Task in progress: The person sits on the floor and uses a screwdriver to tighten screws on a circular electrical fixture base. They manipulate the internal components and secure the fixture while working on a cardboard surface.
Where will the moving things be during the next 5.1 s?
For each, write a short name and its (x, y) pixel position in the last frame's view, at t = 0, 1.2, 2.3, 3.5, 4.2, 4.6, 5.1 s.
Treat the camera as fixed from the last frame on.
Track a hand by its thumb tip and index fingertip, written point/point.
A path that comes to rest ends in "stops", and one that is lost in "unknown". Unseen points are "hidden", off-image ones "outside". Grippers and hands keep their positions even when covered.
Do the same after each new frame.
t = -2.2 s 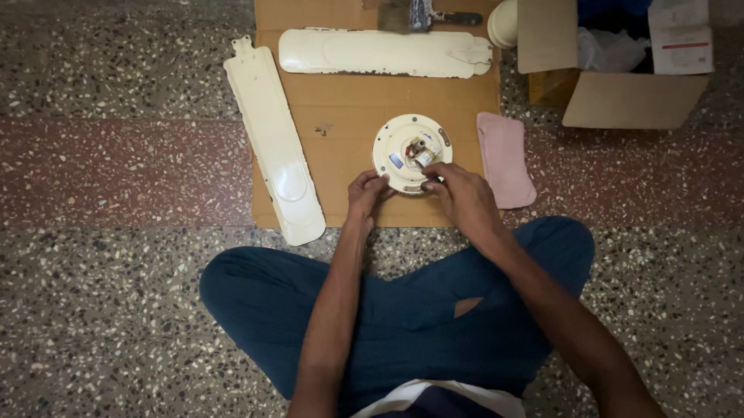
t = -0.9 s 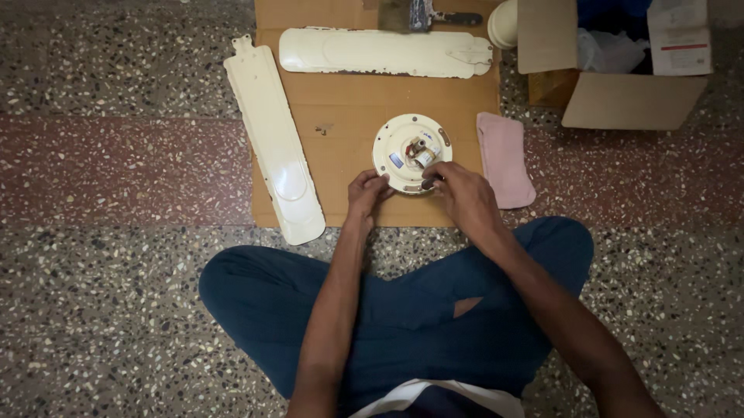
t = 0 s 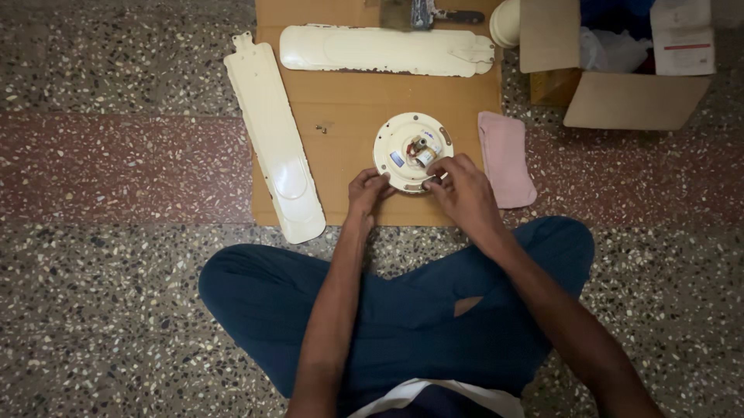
black-handled screwdriver: (431, 181) (432, 180) (459, 186) (428, 194) (341, 131) (389, 157) (463, 202)
left hand: (386, 175)/(384, 171) (386, 176)/(385, 171) (386, 177)/(384, 174) (383, 181)/(382, 177) (382, 187)/(381, 176) (384, 185)/(381, 179) (389, 187)/(388, 187)
right hand: (427, 186)/(430, 170) (432, 185)/(431, 170) (474, 159)/(458, 163) (411, 191)/(412, 189) (328, 129)/(335, 129) (371, 160)/(369, 156) (447, 195)/(444, 187)

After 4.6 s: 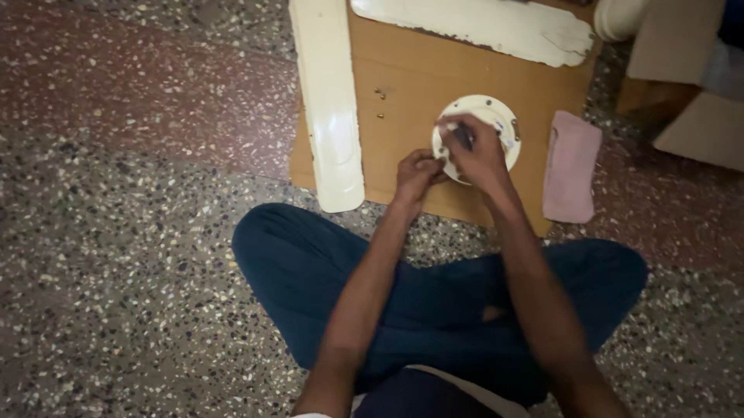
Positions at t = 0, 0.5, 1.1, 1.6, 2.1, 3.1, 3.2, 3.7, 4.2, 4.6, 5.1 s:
black-handled screwdriver: (463, 137) (526, 200) (507, 195) (507, 197) (508, 195) (506, 193) (505, 194) (513, 199) (521, 173) (507, 172) (505, 171)
left hand: (439, 162)/(437, 155) (442, 165)/(441, 164) (459, 179)/(454, 172) (464, 184)/(455, 172) (471, 181)/(455, 173) (469, 183)/(456, 173) (469, 182)/(455, 174) (471, 184)/(458, 172) (462, 187)/(456, 170) stops
right hand: (442, 136)/(440, 130) (511, 190)/(509, 180) (495, 191)/(498, 174) (492, 194)/(497, 178) (492, 192)/(498, 177) (490, 185)/(492, 175) (489, 187)/(492, 177) (517, 191)/(521, 168) (515, 169)/(548, 163) (499, 168)/(527, 164) (494, 168)/(522, 164)

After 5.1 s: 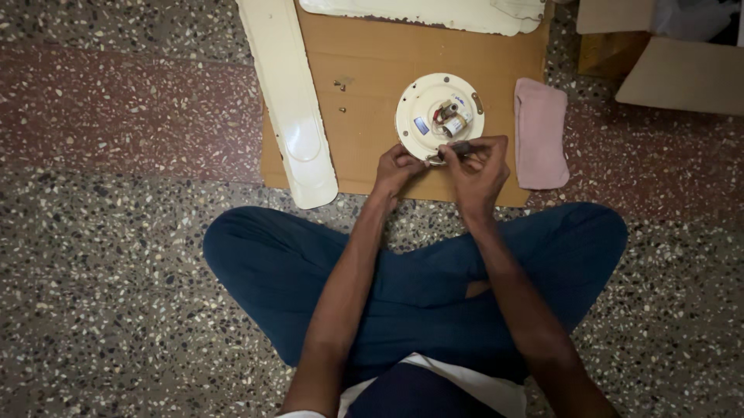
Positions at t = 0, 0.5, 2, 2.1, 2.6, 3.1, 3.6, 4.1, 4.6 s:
black-handled screwdriver: (455, 150) (449, 151) (442, 152) stops
left hand: (426, 166)/(421, 148) (426, 164)/(422, 150) (422, 160)/(420, 151) (422, 159)/(420, 151) (422, 159)/(421, 150) (422, 160)/(421, 150) (421, 160)/(420, 153) (413, 145)/(421, 150) (407, 141)/(421, 153)
right hand: (443, 148)/(471, 141) (437, 151)/(462, 141) (433, 153)/(450, 145) stops

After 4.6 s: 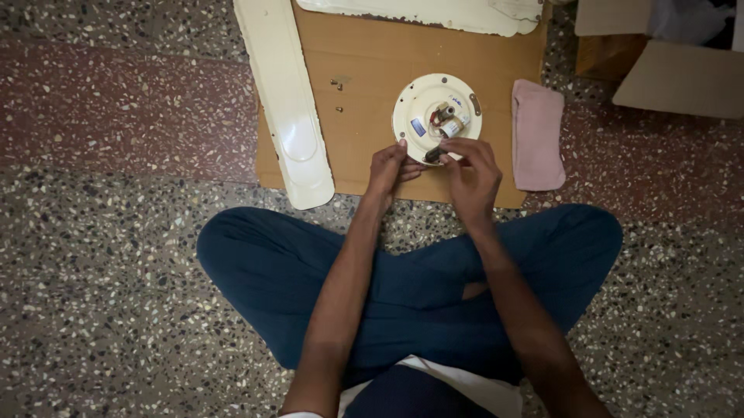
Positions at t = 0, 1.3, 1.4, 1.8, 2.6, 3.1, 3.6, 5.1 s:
right hand: (444, 157)/(445, 146) (453, 162)/(463, 154) (453, 162)/(464, 153) (453, 162)/(463, 152) (446, 162)/(452, 149) (439, 162)/(445, 152) (441, 159)/(449, 150) (459, 150)/(458, 134)

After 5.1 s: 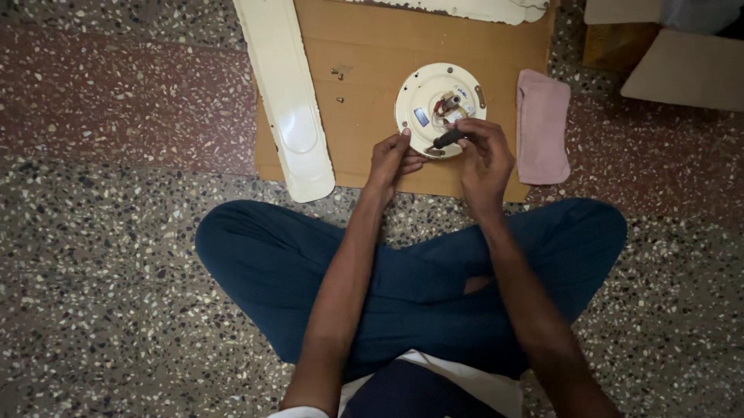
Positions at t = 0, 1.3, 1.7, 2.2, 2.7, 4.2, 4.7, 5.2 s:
black-handled screwdriver: (448, 138) (435, 146) (437, 145) (440, 146) (438, 146) (434, 148) (438, 147) (440, 149)
right hand: (463, 143)/(462, 127) (451, 150)/(446, 138) (455, 153)/(450, 141) (448, 147)/(453, 137) (445, 152)/(449, 143) (444, 153)/(441, 141) (454, 149)/(447, 138) (445, 152)/(452, 137)

